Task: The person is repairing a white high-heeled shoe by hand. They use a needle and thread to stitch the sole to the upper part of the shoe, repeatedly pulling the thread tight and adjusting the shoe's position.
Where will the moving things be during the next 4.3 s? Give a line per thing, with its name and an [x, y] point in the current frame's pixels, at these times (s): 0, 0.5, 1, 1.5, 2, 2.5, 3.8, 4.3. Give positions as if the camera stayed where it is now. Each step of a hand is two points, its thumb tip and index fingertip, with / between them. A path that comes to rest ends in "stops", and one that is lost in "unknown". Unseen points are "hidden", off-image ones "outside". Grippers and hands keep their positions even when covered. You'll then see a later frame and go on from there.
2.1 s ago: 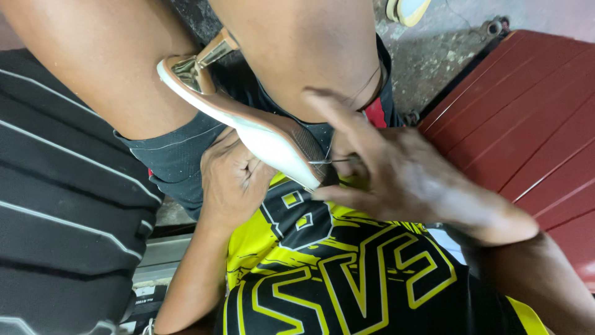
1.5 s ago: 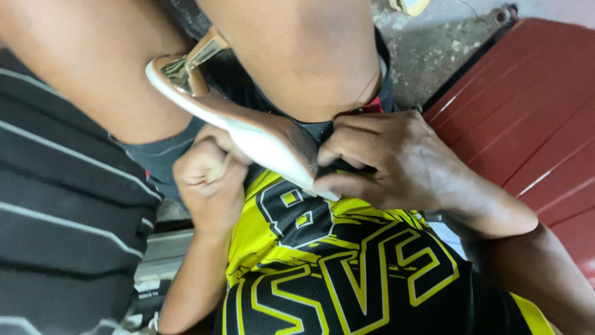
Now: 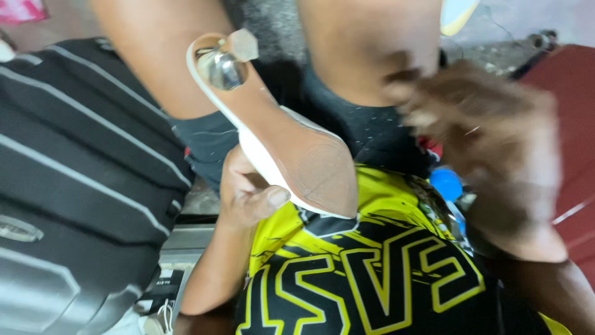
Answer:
white high-heeled shoe: [274, 135] [260, 133] [261, 130] [264, 111] [273, 106] stops
stitching awl needle: [460, 135] [313, 185] [305, 183] [323, 154] [332, 146] [329, 145] hidden hidden
thin sewing thread: [321, 177] [357, 130] [366, 121] [394, 86] [394, 86] hidden hidden hidden
left hand: [280, 194]/[294, 151] [263, 189]/[276, 134] [278, 187]/[283, 146] [297, 165]/[293, 145] [306, 152]/[301, 130] stops
right hand: [414, 103]/[401, 90] [345, 188]/[320, 182] [338, 191]/[312, 178] [360, 165]/[332, 147] [372, 156]/[336, 137] [366, 162]/[335, 136] [353, 154]/[332, 142] [349, 156]/[330, 141]

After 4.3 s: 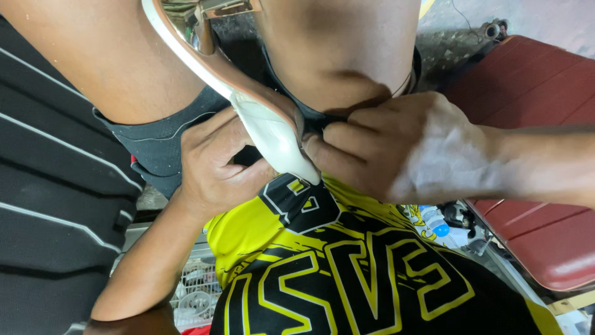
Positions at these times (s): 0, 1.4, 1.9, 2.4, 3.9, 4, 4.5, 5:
white high-heeled shoe: [240, 95] [245, 97] [255, 93] [253, 99] [253, 104] [253, 103] [257, 99] [251, 98]
stitching awl needle: hidden hidden hidden [328, 146] hidden [324, 152] [328, 149] [341, 143]
left hand: [287, 151]/[279, 126] [291, 157]/[285, 133] [106, 146]/[90, 157] [203, 180]/[200, 178] [275, 156]/[282, 141] [278, 155]/[284, 141] [283, 170]/[286, 151] [332, 173]/[298, 146]
right hand: [336, 156]/[315, 140] [333, 155]/[337, 151] [343, 146]/[335, 141] [337, 153]/[326, 141] [332, 172]/[341, 157] [330, 171]/[345, 154] [328, 162]/[370, 151] [327, 165]/[385, 135]

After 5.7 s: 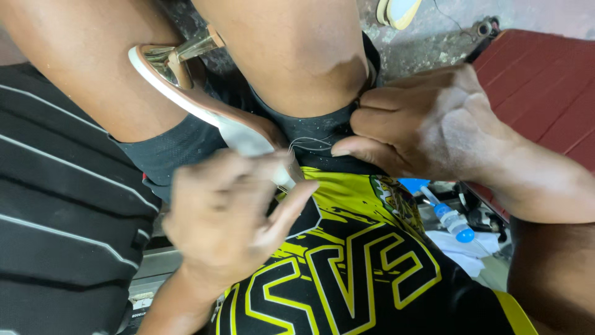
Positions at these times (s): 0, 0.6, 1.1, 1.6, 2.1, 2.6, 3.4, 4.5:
white high-heeled shoe: [218, 114] [220, 119] [202, 112] [199, 111] [216, 123] [210, 119] [202, 120] [211, 119]
stitching awl needle: [339, 145] [298, 177] [323, 166] [321, 164] [319, 163] [303, 160] stops
thin sewing thread: [309, 143] [276, 164] [287, 179] [296, 134] [292, 157] [234, 167] [233, 164] [284, 143]
left hand: [307, 181]/[269, 153] [256, 173]/[250, 151] [311, 192]/[299, 106] [315, 194]/[283, 91] [226, 173]/[217, 150] [207, 170]/[184, 212] [231, 168]/[215, 159] [234, 157]/[234, 155]
right hand: [338, 151]/[385, 135] [300, 173]/[299, 162] [305, 181]/[304, 166] [523, 39]/[526, 30] [322, 165]/[301, 127] [268, 180]/[261, 128] [272, 177]/[264, 122] [319, 157]/[326, 150]

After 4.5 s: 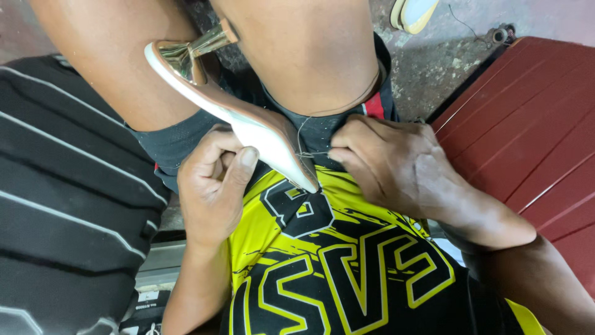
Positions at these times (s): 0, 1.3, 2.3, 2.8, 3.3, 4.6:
white high-heeled shoe: [234, 114] [193, 121] [292, 97] [313, 50] [247, 106] [217, 162]
stitching awl needle: [321, 154] [550, 108] hidden hidden hidden [296, 160]
thin sewing thread: [302, 140] [331, 110] hidden hidden hidden [370, 117]
left hand: [253, 152]/[253, 150] [184, 143]/[199, 132] [259, 300]/[237, 271] [306, 220]/[271, 211] [288, 149]/[278, 145] [277, 192]/[270, 164]
right hand: [336, 154]/[343, 147] [587, 116]/[555, 97] [446, 118]/[296, 92] [421, 59]/[301, 95] [367, 137]/[275, 74] [291, 213]/[238, 122]

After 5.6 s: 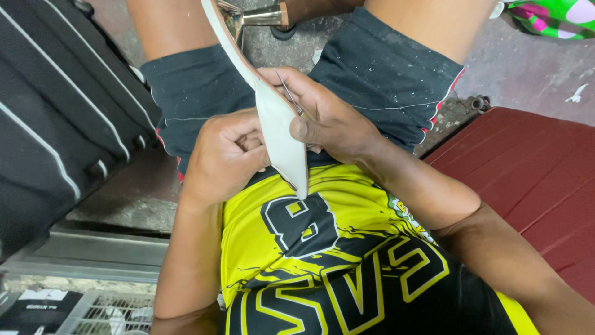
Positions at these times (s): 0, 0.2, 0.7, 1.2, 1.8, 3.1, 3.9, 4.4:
white high-heeled shoe: [265, 98] [267, 99] [278, 94] [280, 99] [286, 94] [290, 83] stops
stitching awl needle: [294, 102] [300, 105] [299, 91] [300, 92] [304, 81] [306, 68] [305, 71] [302, 66]
thin sewing thread: [381, 108] [381, 108] [381, 108] [381, 108] [211, 92] [203, 82] stops
left hand: [282, 149]/[287, 135] [291, 156]/[294, 133] [283, 141]/[277, 123] [289, 143]/[297, 136] [292, 134]/[303, 123] [295, 122]/[302, 114] [292, 121]/[297, 107] [299, 119]/[306, 101]
right hand: [299, 129]/[254, 75] [303, 131]/[262, 75] [300, 112]/[267, 70] [304, 114]/[271, 79] [305, 102]/[280, 71] [303, 88]/[284, 63] [298, 88]/[283, 61] [298, 90]/[281, 68]

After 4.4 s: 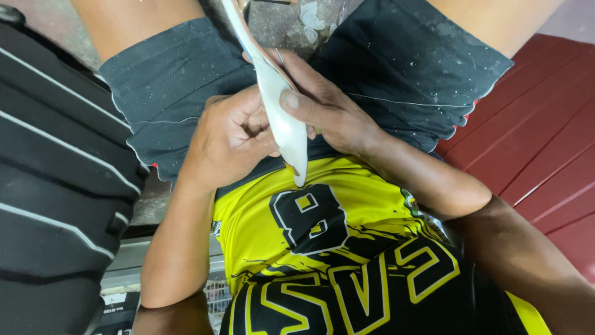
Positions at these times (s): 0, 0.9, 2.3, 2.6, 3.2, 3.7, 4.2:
white high-heeled shoe: [270, 88] [271, 92] [243, 78] [251, 76] [266, 77] [259, 78] [273, 89]
stitching awl needle: [282, 61] [280, 67] [374, 67] [303, 108] [291, 105] [285, 105] [290, 124]
thin sewing thread: [172, 122] [169, 118] hidden [143, 134] stops
left hand: [290, 128]/[294, 103] [274, 138]/[267, 127] [235, 90]/[208, 48] [238, 93]/[214, 57] [249, 91]/[234, 57] [255, 112]/[235, 43] [255, 91]/[277, 57]
right hand: [283, 101]/[255, 60] [278, 111]/[263, 60] [383, 76]/[356, 50] [328, 111]/[326, 101] [308, 109]/[314, 99] [303, 113]/[306, 99] [284, 136]/[307, 121]

